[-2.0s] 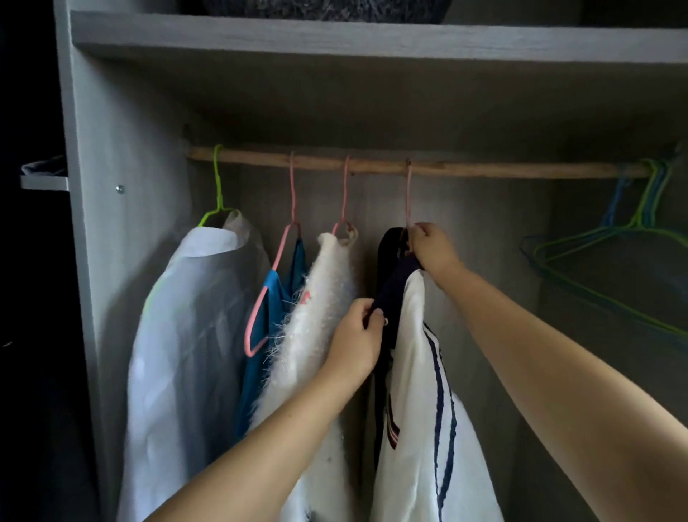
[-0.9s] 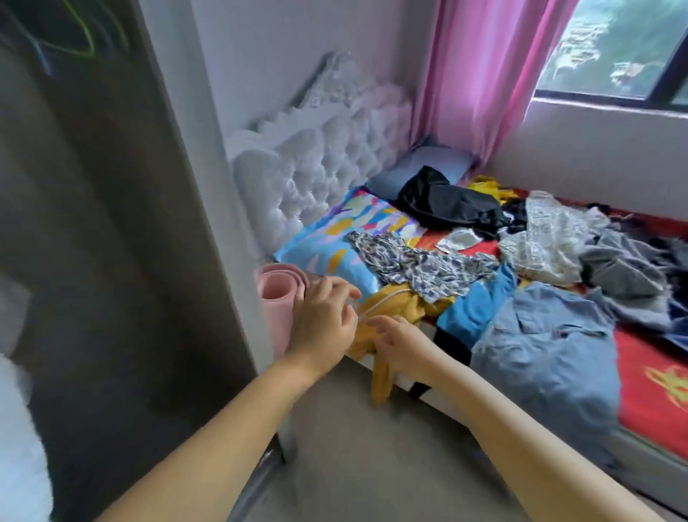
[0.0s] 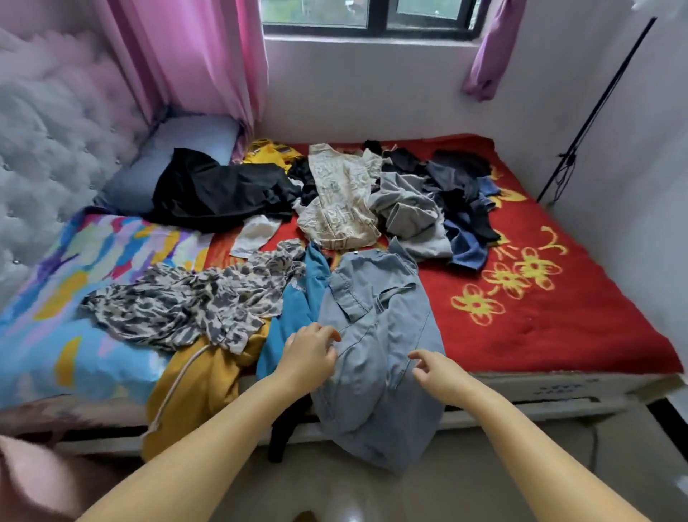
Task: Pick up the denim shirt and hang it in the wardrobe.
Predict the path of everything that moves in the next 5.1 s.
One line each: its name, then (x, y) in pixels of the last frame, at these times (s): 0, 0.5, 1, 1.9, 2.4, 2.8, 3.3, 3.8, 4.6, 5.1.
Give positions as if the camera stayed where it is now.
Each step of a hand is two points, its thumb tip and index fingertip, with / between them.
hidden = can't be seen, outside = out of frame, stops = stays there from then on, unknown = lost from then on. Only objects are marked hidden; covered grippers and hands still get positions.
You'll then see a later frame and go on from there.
light blue denim shirt: (378, 344) (378, 344) (376, 335) (371, 323) (302, 461) outside outside outside hidden hidden
left hand: (332, 341)/(339, 335) (355, 303)/(358, 305) (345, 283)/(338, 274) (362, 307)/(360, 308) outside outside outside unknown
right hand: (414, 366)/(406, 353) (424, 324)/(416, 321) (410, 283)/(416, 274) (377, 288)/(366, 280) (296, 383)/(268, 413) outside outside unknown

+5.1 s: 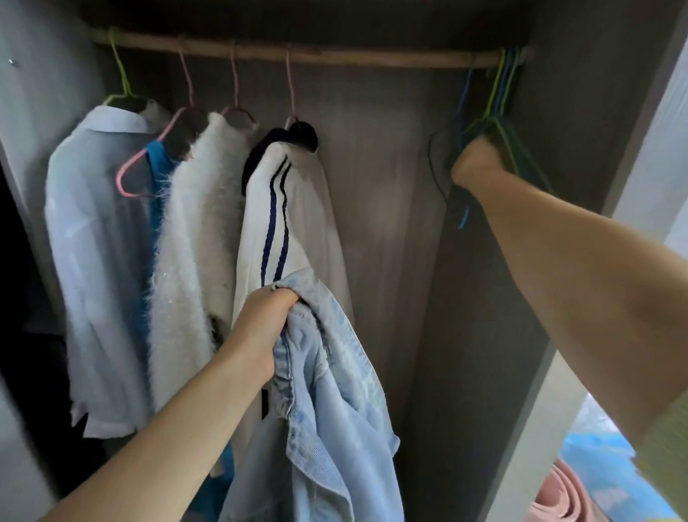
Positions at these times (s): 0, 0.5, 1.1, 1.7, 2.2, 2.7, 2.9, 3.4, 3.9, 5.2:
light blue denim shirt: (328, 414) (316, 463) outside outside outside outside outside outside outside outside
blue wire hanger: (457, 151) (466, 183) outside outside outside outside outside outside outside (298, 466)
left hand: (292, 296)/(302, 297) (303, 319)/(308, 340) (218, 518)/outside outside outside outside outside outside outside (146, 426)/(123, 430)
right hand: (463, 160)/(475, 149) (451, 207)/(447, 204) outside outside outside outside outside outside outside/(429, 480) (474, 469)/(459, 478)

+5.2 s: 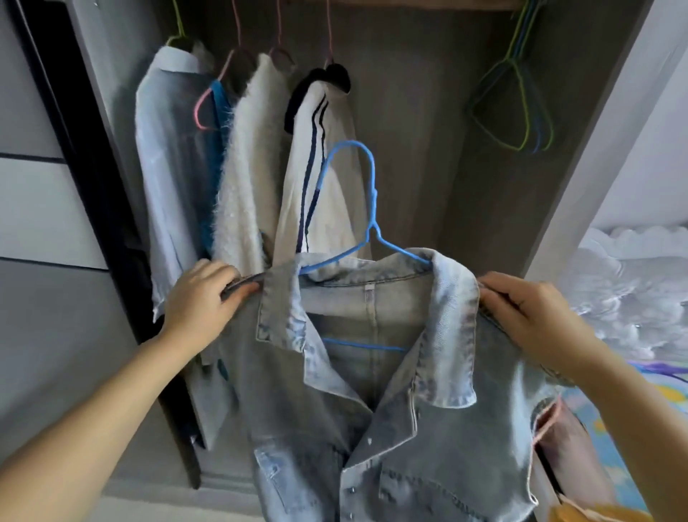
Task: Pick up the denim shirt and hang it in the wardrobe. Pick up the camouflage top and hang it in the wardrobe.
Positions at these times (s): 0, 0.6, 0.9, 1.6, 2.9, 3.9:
light blue denim shirt: (387, 404) (436, 336) (419, 235) (380, 190) hidden hidden
blue wire hanger: (371, 274) (431, 183) (409, 89) (381, 42) hidden hidden
left hand: (259, 273)/(235, 285) (413, 236)/(408, 215) (404, 172)/(410, 163) (373, 144)/(373, 140) outside outside
right hand: (473, 287)/(463, 298) (494, 230)/(476, 233) (446, 118)/(427, 133) (389, 88)/(384, 103) outside outside

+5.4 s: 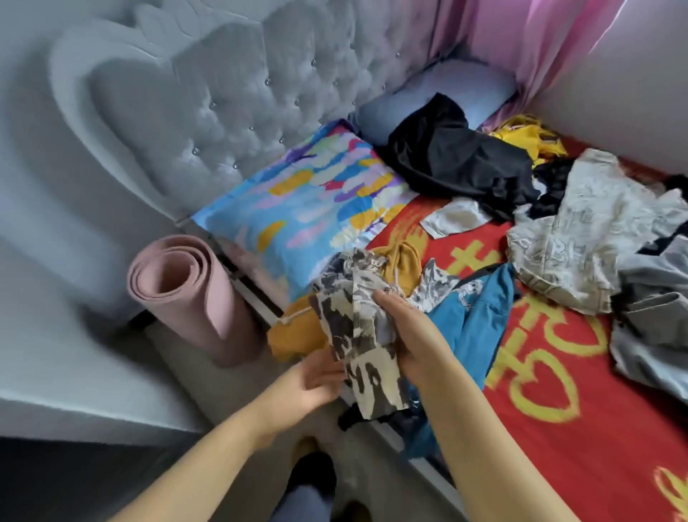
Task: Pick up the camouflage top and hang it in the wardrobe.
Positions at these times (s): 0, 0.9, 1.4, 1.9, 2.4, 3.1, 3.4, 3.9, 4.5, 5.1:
camouflage top: (360, 328) outside outside outside hidden outside hidden outside outside outside
right hand: (369, 292)/(361, 290) outside unknown

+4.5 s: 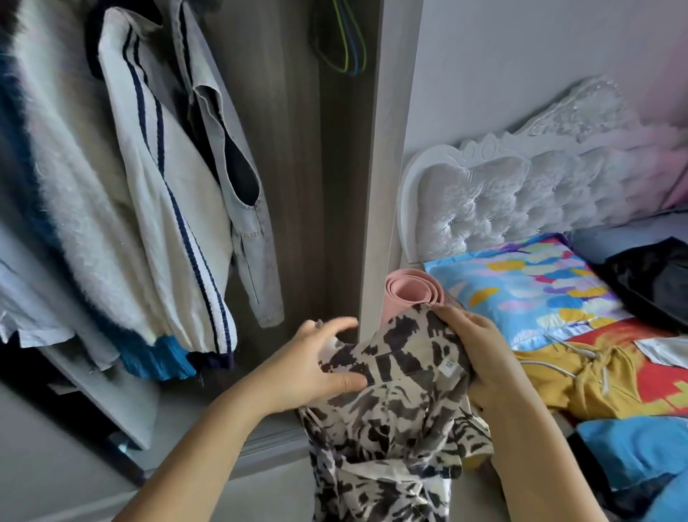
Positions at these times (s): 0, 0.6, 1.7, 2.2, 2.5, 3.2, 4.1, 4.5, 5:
camouflage top: (392, 414) (374, 395) (369, 378) (304, 274) (270, 230) (255, 223) (265, 291) (298, 324) (370, 372)
lime green wire hanger: (337, 38) (337, 38) (337, 38) (337, 38) (312, 15) (303, 5) (329, 198) (379, 206) (395, 313)
left hand: (373, 381)/(365, 324) (353, 273)/(343, 297) (306, 318)/(290, 336) (286, 187)/(295, 204) (268, 149)/(276, 167) (252, 159)/(252, 169) (268, 212)/(276, 226) (308, 249)/(316, 262) (298, 254)/(304, 264)
right hand: (427, 307)/(414, 319) (422, 371)/(412, 370) (418, 273)/(398, 261) (326, 181)/(315, 186) (320, 20)/outside (332, 28)/(333, 13) (337, 167)/(324, 151) (425, 209)/(400, 240) (414, 291)/(408, 327)

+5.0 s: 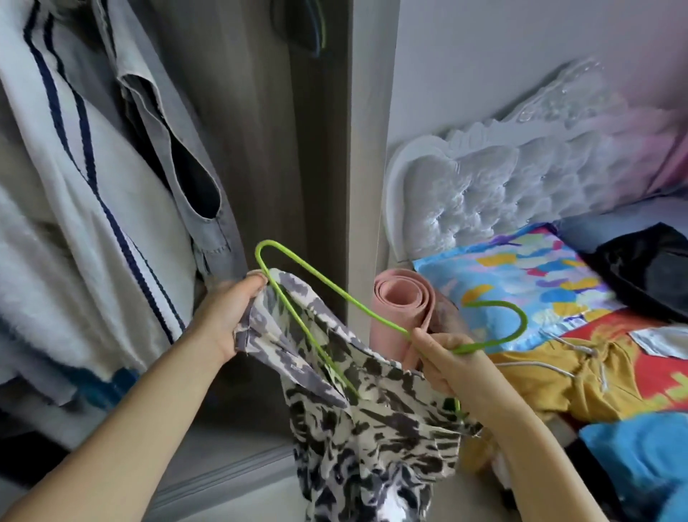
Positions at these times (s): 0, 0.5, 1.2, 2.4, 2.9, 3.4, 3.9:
camouflage top: (360, 420) (430, 436) (361, 428) (374, 369) (384, 355) (390, 365) (380, 342)
lime green wire hanger: (387, 344) (428, 362) (403, 359) (394, 280) (405, 260) (386, 267) (357, 236)
left hand: (269, 278)/(276, 290) (345, 329)/(366, 328) (344, 328)/(339, 335) (303, 257)/(301, 224) (302, 235)/(318, 214) (340, 232)/(333, 237) (311, 202)/(308, 194)
right hand: (410, 324)/(404, 366) (431, 346)/(432, 380) (472, 390)/(478, 401) (480, 292)/(475, 305) (490, 278)/(478, 284) (498, 299)/(513, 325) (487, 277)/(479, 294)

